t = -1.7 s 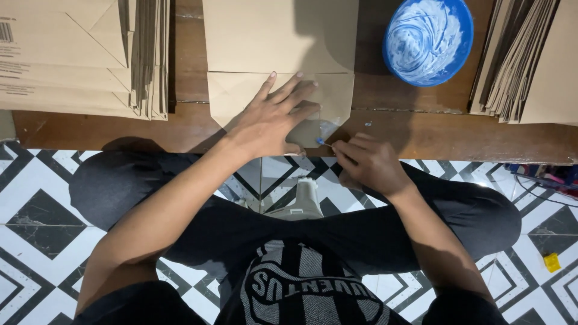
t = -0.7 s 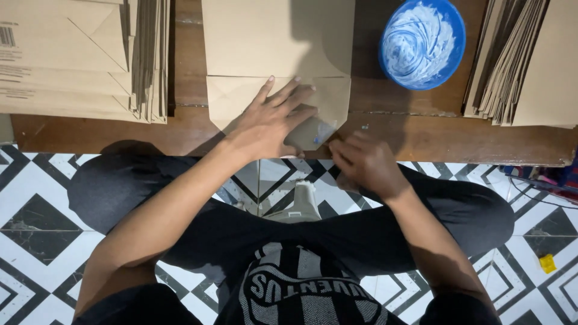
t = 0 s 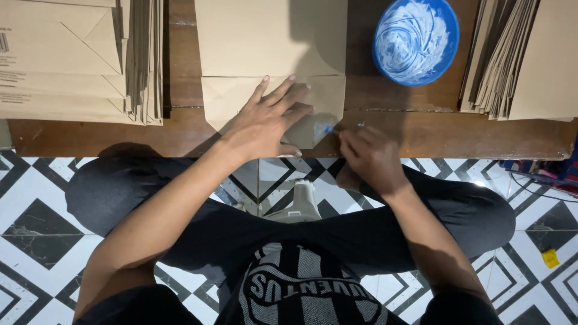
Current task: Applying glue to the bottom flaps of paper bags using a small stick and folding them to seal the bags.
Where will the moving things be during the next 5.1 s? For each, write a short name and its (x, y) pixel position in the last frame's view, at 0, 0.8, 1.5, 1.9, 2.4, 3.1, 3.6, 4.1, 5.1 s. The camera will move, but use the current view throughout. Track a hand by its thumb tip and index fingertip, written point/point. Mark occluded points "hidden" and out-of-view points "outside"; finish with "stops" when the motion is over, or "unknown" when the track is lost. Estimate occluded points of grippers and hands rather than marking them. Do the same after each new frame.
blue glue bowl: (416, 40) (416, 40) (416, 40) (416, 40) (416, 40) (416, 40) (416, 40) (416, 40) (407, 30)
small blue-tipped glue stick: (340, 134) (344, 126) (339, 126) (348, 124) (334, 125) (336, 137) (333, 137) (332, 134) (437, 19)
left hand: (298, 154)/(307, 111) (298, 152)/(309, 109) (299, 153)/(309, 108) (300, 153)/(309, 107) (300, 154)/(308, 109) (299, 153)/(308, 108) (298, 151)/(309, 106) (299, 151)/(308, 106) (375, 75)/outside
right hand: (340, 135)/(343, 139) (343, 127)/(347, 124) (344, 126)/(341, 125) (352, 124)/(351, 122) (336, 128)/(336, 125) (339, 139)/(340, 137) (338, 143)/(338, 137) (336, 138)/(334, 134) (437, 28)/(432, 29)

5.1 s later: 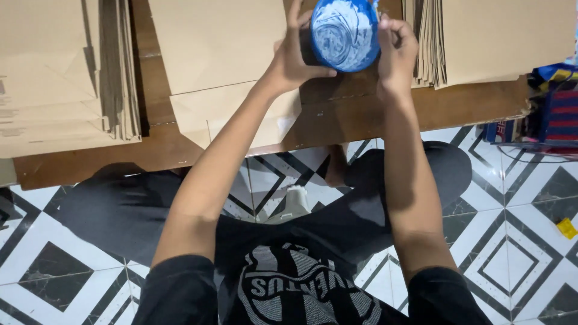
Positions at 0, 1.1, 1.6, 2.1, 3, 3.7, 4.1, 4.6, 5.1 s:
blue glue bowl: (345, 32) (222, 84) (210, 115) (179, 128) (154, 130) (143, 131) (152, 131) (171, 126) (179, 127)
small blue-tipped glue stick: (379, 16) (264, 65) (233, 74) (248, 116) (252, 116) (254, 119) (244, 114) (246, 115) (236, 127)
left hand: (339, 77)/(299, 0) (180, 73)/(232, 44) (187, 89)/(223, 56) (176, 112)/(215, 60) (177, 121)/(196, 68) (167, 124)/(187, 69) (170, 127)/(191, 70) (165, 115)/(191, 67) (177, 119)/(200, 69)
right hand: (382, 24)/(378, 27) (277, 73)/(265, 64) (243, 84)/(237, 88) (263, 112)/(248, 115) (257, 119)/(249, 116) (250, 126)/(248, 123) (254, 116)/(242, 113) (249, 118)/(240, 115) (234, 136)/(226, 134)

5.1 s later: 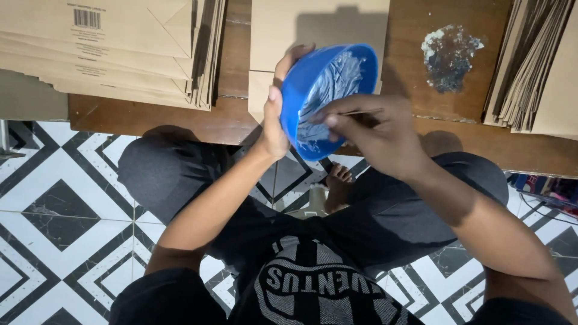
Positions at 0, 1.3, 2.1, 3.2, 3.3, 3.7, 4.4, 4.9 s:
blue glue bowl: (329, 100) (331, 96) (340, 88) (351, 86) (357, 80) (410, 69) (450, 55) (440, 67)
small blue-tipped glue stick: (334, 114) (322, 125) (317, 104) (327, 106) (340, 96) (466, 39) (489, 30) (500, 25)
left hand: (278, 90)/(308, 47) (275, 86)/(309, 45) (275, 73)/(309, 40) (263, 75)/(313, 47) (271, 69)/(316, 41) (352, 40)/(374, 36) (404, 29)/(399, 20) (372, 40)/(371, 22)
right hand: (329, 122)/(321, 118) (332, 128)/(321, 124) (332, 117)/(319, 109) (344, 112)/(331, 108) (352, 95)/(341, 99) (474, 45)/(476, 38) (491, 42)/(504, 25) (505, 36)/(511, 19)

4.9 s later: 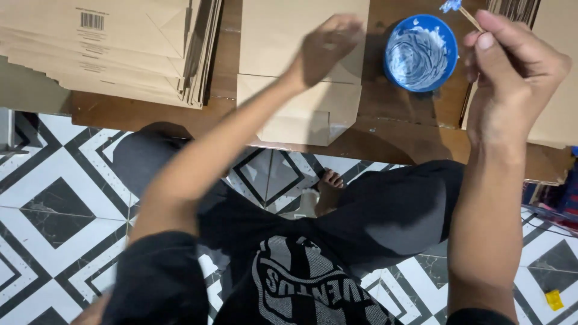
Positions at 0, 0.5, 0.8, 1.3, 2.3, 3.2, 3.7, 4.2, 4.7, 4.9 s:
small blue-tipped glue stick: (475, 23) (376, 114) (325, 142) (308, 146) (306, 146) (319, 145) (310, 148) (318, 145) (327, 143) (306, 144)
left hand: (359, 42)/(359, 24) (271, 133)/(296, 91) (272, 137)/(293, 101) (282, 133)/(298, 91) (279, 133)/(296, 92) (271, 144)/(295, 94) stops
right hand: (480, 34)/(484, 17) (386, 121)/(387, 118) (328, 149)/(327, 144) (310, 155)/(311, 146) (308, 156)/(309, 149) (320, 149)/(320, 141) (308, 152)/(308, 143) (319, 149)/(320, 140) (324, 151)/(326, 146) (303, 159)/(301, 146)

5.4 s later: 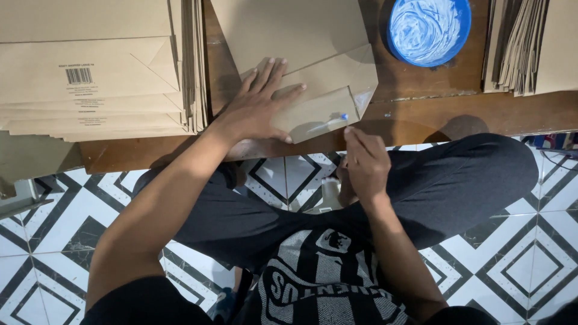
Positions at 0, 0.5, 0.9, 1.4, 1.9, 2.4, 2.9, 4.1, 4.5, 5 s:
small blue-tipped glue stick: (349, 129) (309, 146) (344, 134) (354, 134) (353, 135) (356, 133) (356, 133) (343, 136) (335, 138) (310, 146)
right hand: (347, 140)/(347, 131) (310, 152)/(310, 141) (346, 140)/(350, 132) (351, 137)/(356, 139) (349, 133)/(354, 142) (352, 132)/(358, 141) (354, 130)/(359, 139) (339, 138)/(343, 145) (329, 137)/(336, 147) (305, 149)/(311, 153)

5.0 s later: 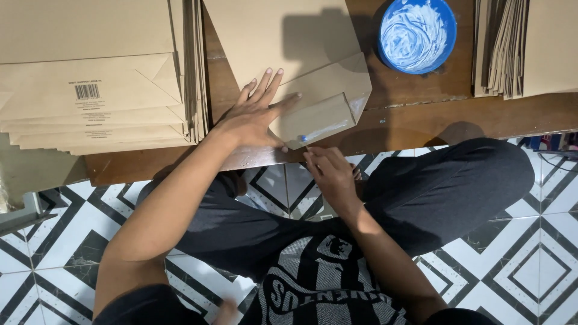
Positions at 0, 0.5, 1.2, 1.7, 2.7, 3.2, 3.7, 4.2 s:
small blue-tipped glue stick: (309, 151) (337, 140) (308, 151) (355, 136) (323, 144) (323, 145) (358, 129) (385, 85)
right hand: (304, 154)/(310, 158) (332, 142)/(337, 148) (305, 153)/(311, 160) (351, 134)/(355, 146) (318, 146)/(325, 156) (317, 149)/(321, 158) (357, 126)/(363, 141) (394, 92)/(394, 92)

